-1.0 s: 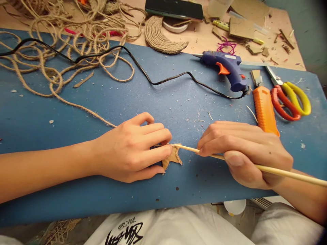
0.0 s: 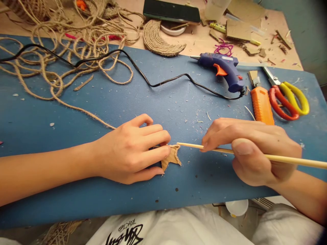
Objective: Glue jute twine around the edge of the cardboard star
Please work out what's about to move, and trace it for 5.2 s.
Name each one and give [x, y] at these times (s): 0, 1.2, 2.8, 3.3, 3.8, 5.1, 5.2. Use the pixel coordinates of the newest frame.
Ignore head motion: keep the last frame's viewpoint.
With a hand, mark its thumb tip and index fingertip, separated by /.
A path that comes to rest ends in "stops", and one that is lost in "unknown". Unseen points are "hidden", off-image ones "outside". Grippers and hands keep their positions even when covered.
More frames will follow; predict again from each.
long wooden stick: [254, 155] [251, 170] hidden [249, 159] [264, 146] [266, 155] [266, 152]
jute twine strand: [105, 123] [105, 123] [106, 123] [106, 124] [104, 124] [83, 113] [84, 112]
left hand: [164, 164]/[160, 155] [165, 164]/[163, 154] [164, 165]/[160, 156] [164, 164]/[161, 155] [166, 167]/[164, 156] [162, 141]/[157, 146] [158, 136]/[153, 144]
right hand: [230, 145]/[205, 156] [238, 166]/[218, 173] unknown

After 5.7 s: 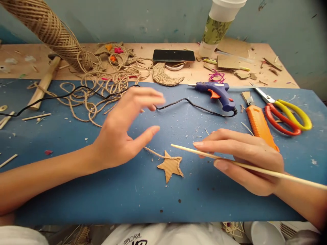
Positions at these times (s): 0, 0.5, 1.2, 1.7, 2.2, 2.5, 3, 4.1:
cardboard star: [170, 166] [170, 166] [170, 166] [170, 166] [170, 166] [170, 166] [171, 166] [172, 156]
long wooden stick: [248, 167] [241, 176] [239, 176] [241, 178] [244, 149] [231, 136] stops
jute twine strand: [98, 126] [98, 126] [98, 126] [98, 126] [98, 126] [98, 126] [111, 131] [98, 135]
left hand: [158, 128]/[167, 109] [185, 170]/[180, 166] [176, 157]/[179, 164] [171, 156]/[170, 164] [154, 132]/[139, 150] [154, 109]/[150, 113] [161, 169]/[161, 154] [161, 160]/[157, 152]
right hand: [216, 162]/[195, 147] [216, 187]/[180, 162] [206, 184]/[174, 161] [205, 190]/[173, 163] [220, 141]/[201, 130] [216, 138]/[208, 135] [233, 135]/[226, 131] unknown

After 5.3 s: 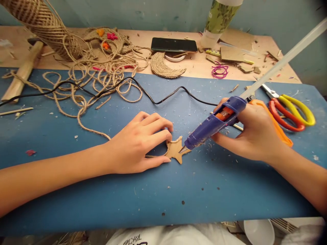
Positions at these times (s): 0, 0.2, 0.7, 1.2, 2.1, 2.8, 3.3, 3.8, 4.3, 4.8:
blue hot glue gun: [217, 121] [215, 124] [202, 127] [197, 127] [196, 130] [197, 131] [196, 131] [197, 131] [196, 133] [195, 136]
left hand: [170, 155]/[167, 144] [170, 155]/[163, 143] [160, 150]/[163, 144] [159, 150]/[162, 145] [162, 152]/[161, 144] [162, 152]/[162, 144] [162, 152]/[162, 144] [160, 153]/[162, 145] stops
right hand: [212, 127]/[212, 120] [210, 129]/[211, 123] [206, 130]/[207, 125] [203, 131]/[204, 126] [199, 132]/[204, 125] [199, 133]/[205, 126] [200, 133]/[206, 128] [201, 133]/[207, 129] [200, 135]/[208, 131] [199, 137]/[205, 131]

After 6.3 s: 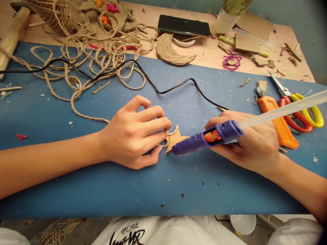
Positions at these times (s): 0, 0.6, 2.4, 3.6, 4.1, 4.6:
blue hot glue gun: [209, 137] [210, 135] hidden [247, 67] stops
left hand: [162, 141]/[163, 138] [162, 140]/[163, 138] [154, 143]/[151, 145] [165, 134]/[164, 140] [161, 130]/[162, 136] [157, 132]/[156, 137]

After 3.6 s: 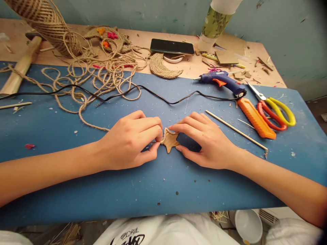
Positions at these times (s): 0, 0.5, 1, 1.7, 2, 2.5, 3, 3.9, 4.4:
long wooden stick: [237, 130] [237, 130] [237, 130] [235, 129] [235, 129] [250, 88] [224, 123] [223, 122] [222, 128]
left hand: [159, 137]/[158, 142] [156, 134]/[156, 139] [152, 135]/[151, 141] stops
right hand: [178, 145]/[171, 131] [179, 145]/[166, 132] [178, 144]/[167, 132] [192, 135]/[192, 118] [225, 129]/[234, 126] [208, 90]/[207, 88] [186, 133]/[179, 136] [184, 132]/[178, 137] [182, 135]/[178, 140]

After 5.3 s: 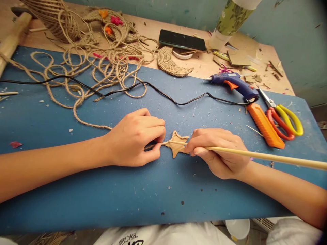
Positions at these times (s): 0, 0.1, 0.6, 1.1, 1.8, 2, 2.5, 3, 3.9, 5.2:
long wooden stick: [248, 154] [248, 155] [248, 160] [245, 175] [247, 161] [248, 162] [224, 181] [194, 145] [245, 150] [245, 160]
right hand: [195, 153]/[187, 154] [195, 153]/[187, 154] [198, 157]/[187, 156] [189, 163]/[183, 160] [198, 154]/[187, 156] [196, 156]/[187, 157] [192, 153]/[185, 153] [176, 156]/[185, 142] [203, 146]/[194, 147] [194, 156]/[187, 160]

